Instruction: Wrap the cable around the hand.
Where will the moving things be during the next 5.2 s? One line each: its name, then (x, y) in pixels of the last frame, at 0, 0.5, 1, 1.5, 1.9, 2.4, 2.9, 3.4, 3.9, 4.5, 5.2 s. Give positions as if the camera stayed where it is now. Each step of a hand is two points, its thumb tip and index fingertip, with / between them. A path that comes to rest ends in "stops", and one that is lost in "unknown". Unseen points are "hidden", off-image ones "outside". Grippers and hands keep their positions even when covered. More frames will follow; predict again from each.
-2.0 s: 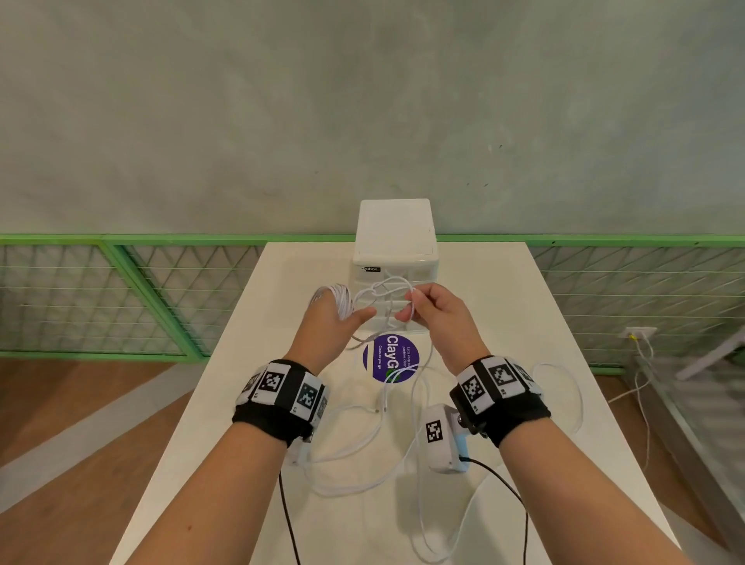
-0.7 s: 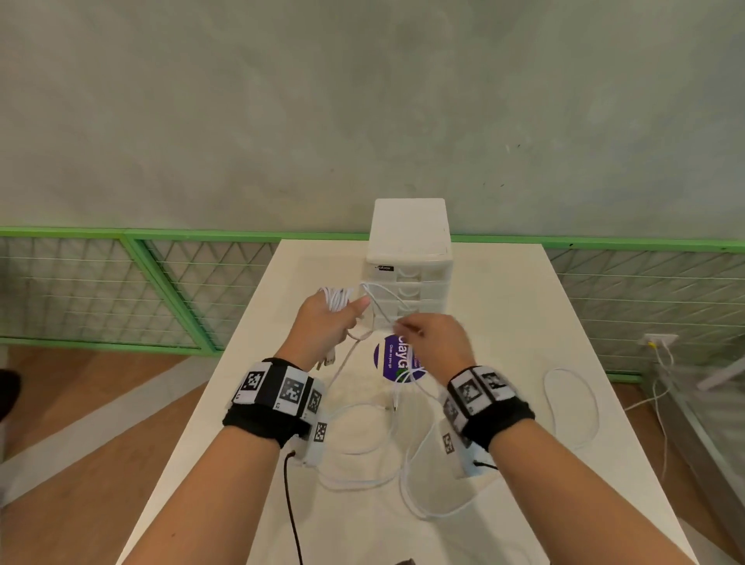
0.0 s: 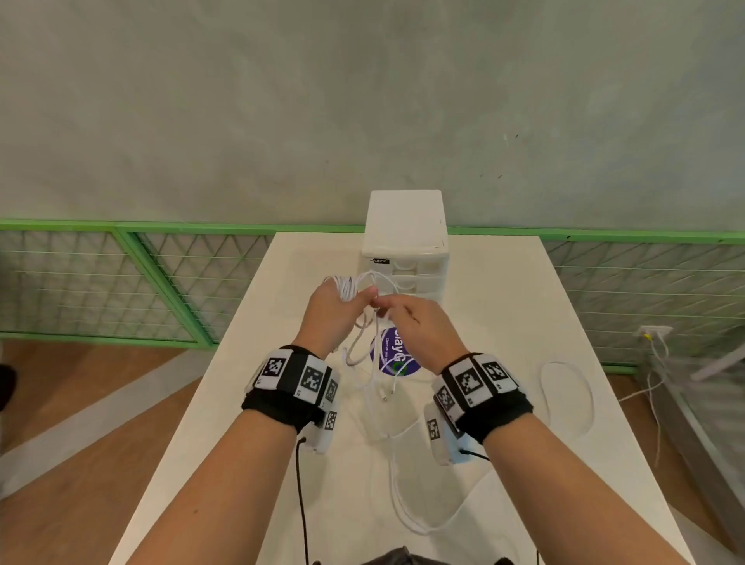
bunch of white cables: (349, 287) (345, 291) (299, 294) (356, 287) (324, 294) (365, 298) (329, 289) (353, 289) (315, 292) (342, 301) (337, 308)
left hand: (376, 284)/(353, 298) (368, 286)/(358, 312) (320, 288)/(300, 307) (378, 282)/(357, 297) (344, 286)/(332, 306) (388, 295)/(378, 313) (351, 278)/(333, 302) (374, 285)/(361, 304) (335, 285)/(328, 303) (361, 296)/(342, 315) (355, 302)/(349, 322)
right hand: (388, 304)/(368, 306) (413, 305)/(403, 297) (479, 334)/(475, 333) (383, 303)/(385, 300) (459, 283)/(453, 283) (388, 335)/(392, 333) (491, 362)/(487, 366) (380, 324)/(379, 332) (488, 289)/(474, 285) (438, 313)/(431, 264) (397, 308)/(402, 312)

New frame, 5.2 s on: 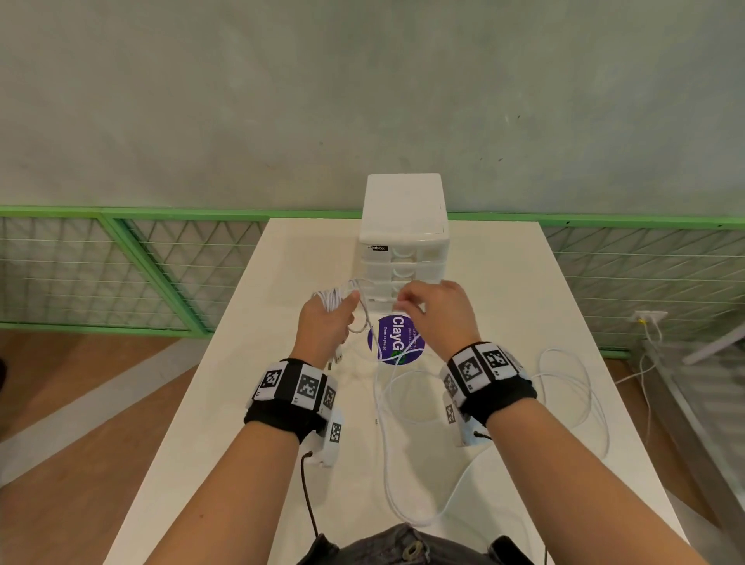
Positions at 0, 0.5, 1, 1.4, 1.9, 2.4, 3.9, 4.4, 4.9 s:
bunch of white cables: (335, 297) (344, 292) (337, 288) (342, 284) (341, 278) (347, 281) (356, 290) (344, 298) (344, 298)
left hand: (354, 291)/(347, 311) (364, 279)/(368, 305) (360, 275)/(357, 297) (364, 280)/(356, 297) (363, 273)/(358, 298) (371, 286)/(365, 293) (391, 279)/(349, 314) (359, 299)/(349, 310) (343, 263)/(355, 292)
right hand: (397, 297)/(401, 301) (386, 319)/(383, 317) (410, 283)/(403, 280) (382, 301)/(379, 296) (410, 267)/(402, 254) (403, 287)/(400, 286) (394, 288)/(393, 302) (417, 281)/(420, 281) (432, 267)/(436, 262)

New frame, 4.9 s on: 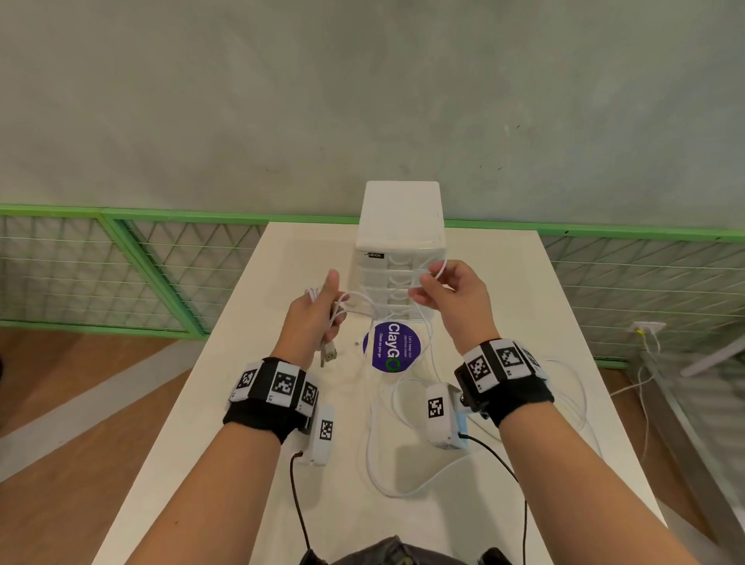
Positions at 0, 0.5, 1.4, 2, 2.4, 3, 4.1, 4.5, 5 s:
bunch of white cables: (338, 305) (338, 281) (366, 302) (350, 312) (346, 319) (362, 312) (373, 311) (358, 326) (367, 315)
left hand: (338, 270)/(349, 299) (358, 266)/(358, 294) (392, 318)/(383, 315) (357, 326)/(342, 322) (352, 331)/(337, 329) (377, 331)/(363, 331) (381, 326)/(365, 323) (367, 338)/(349, 339) (379, 324)/(357, 328)
right hand: (426, 276)/(430, 271) (400, 279)/(394, 272) (398, 277)/(382, 287) (398, 281)/(390, 297) (432, 292)/(419, 282) (397, 302)/(380, 292) (389, 312)/(377, 298) (430, 235)/(424, 232) (406, 310)/(383, 287)

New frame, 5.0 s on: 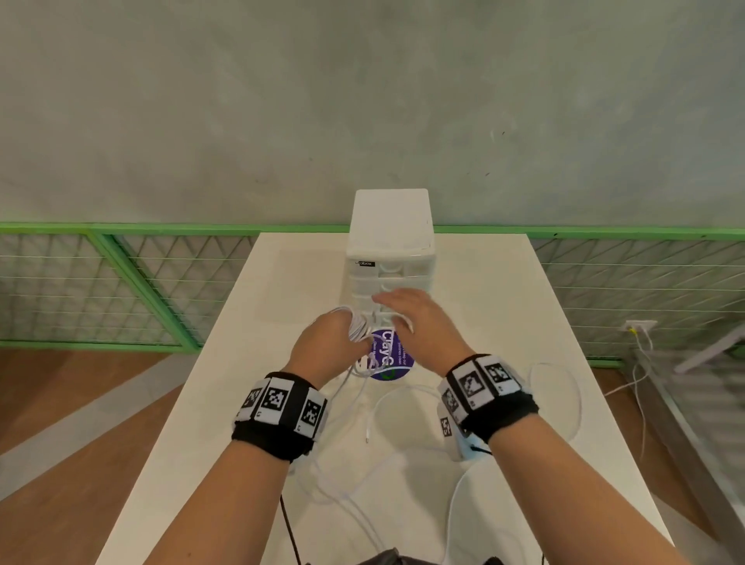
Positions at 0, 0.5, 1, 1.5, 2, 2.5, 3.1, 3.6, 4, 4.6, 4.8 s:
bunch of white cables: (359, 324) (353, 324) (329, 313) (354, 309) (326, 333) (347, 332) (339, 322) (347, 328) (325, 341) (361, 313) (363, 300)
left hand: (371, 333)/(349, 337) (369, 338)/(345, 339) (335, 318)/(321, 330) (358, 315)/(350, 323) (336, 343)/(322, 352) (360, 342)/(346, 342) (347, 328)/(341, 339) (355, 342)/(347, 338) (333, 346)/(324, 352) (390, 317)/(359, 327) (389, 308)/(366, 315)
right hand: (397, 317)/(373, 295) (433, 264)/(428, 263) (464, 294)/(463, 247) (391, 289)/(389, 291) (455, 292)/(445, 278) (387, 302)/(381, 308) (438, 278)/(428, 254) (428, 256)/(409, 254) (471, 283)/(471, 258) (400, 286)/(390, 261) (371, 342)/(367, 293)

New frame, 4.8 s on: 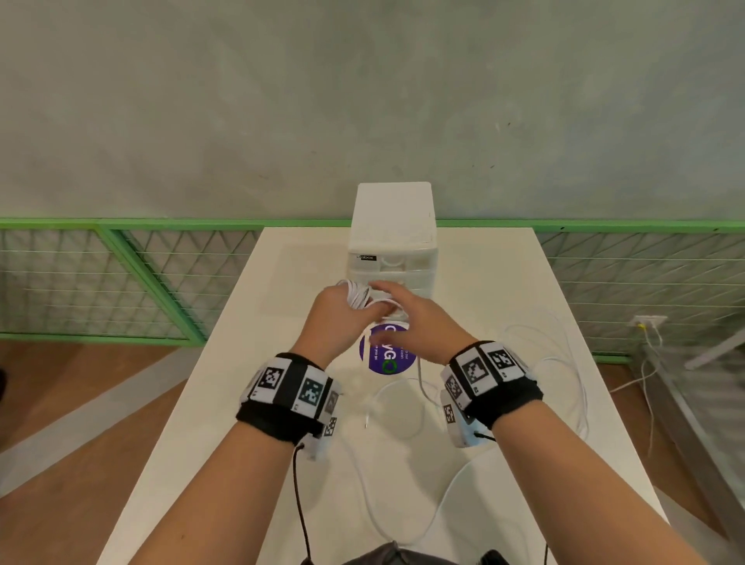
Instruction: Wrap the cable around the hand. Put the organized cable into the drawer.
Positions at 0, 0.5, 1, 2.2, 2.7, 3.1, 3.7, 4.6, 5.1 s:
bunch of white cables: (362, 295) (389, 294) (348, 237) (381, 271) (348, 239) (348, 255) (382, 270) (352, 268) (394, 285)
left hand: (389, 302)/(365, 309) (410, 302)/(392, 325) (323, 202)/(353, 214) (399, 268)/(408, 288) (322, 198)/(358, 207) (368, 261)/(363, 289) (362, 232)/(386, 280) (375, 261)/(378, 290) (394, 275)/(390, 304)
right hand: (370, 336)/(367, 287) (396, 282)/(387, 286) (365, 326)/(362, 332) (411, 267)/(407, 269) (377, 346)/(363, 342) (376, 327)/(359, 324) (397, 328)/(386, 321) (391, 308)/(385, 324) (415, 289)/(408, 286)

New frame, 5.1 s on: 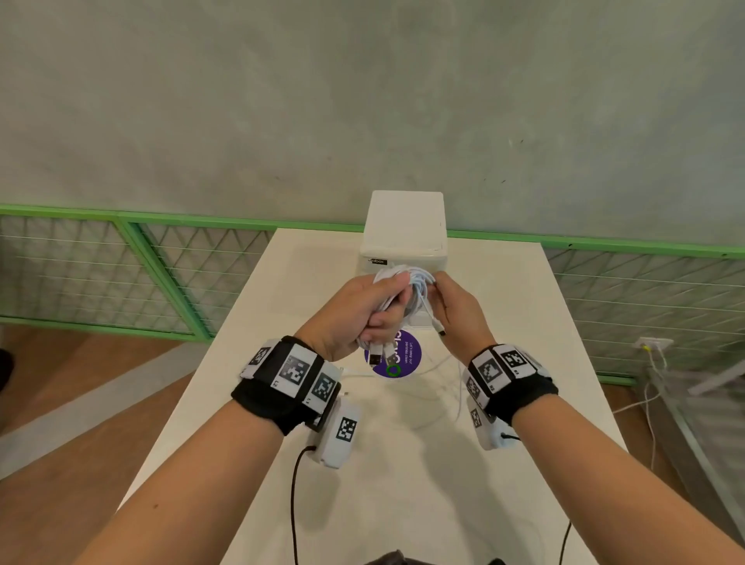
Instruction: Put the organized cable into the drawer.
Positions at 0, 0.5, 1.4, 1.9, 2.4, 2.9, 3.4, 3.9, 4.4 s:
bunch of white cables: (405, 285) (364, 265) (390, 330) (385, 267) (334, 236) (378, 303) (395, 286) (356, 245) (332, 268)
left hand: (407, 275)/(401, 302) (361, 236)/(371, 242) (407, 342)/(386, 354) (370, 223)/(408, 255) (369, 241)/(360, 256) (405, 306)/(389, 326) (381, 249)/(402, 294) (356, 206)/(365, 227) (365, 275)/(347, 289)
right hand: (425, 292)/(417, 289) (381, 367)/(377, 370) (418, 332)/(396, 320) (398, 338)/(396, 351) (391, 357)/(380, 369) (399, 301)/(384, 297) (424, 307)/(409, 271) (385, 360)/(370, 345) (387, 326)/(361, 320)

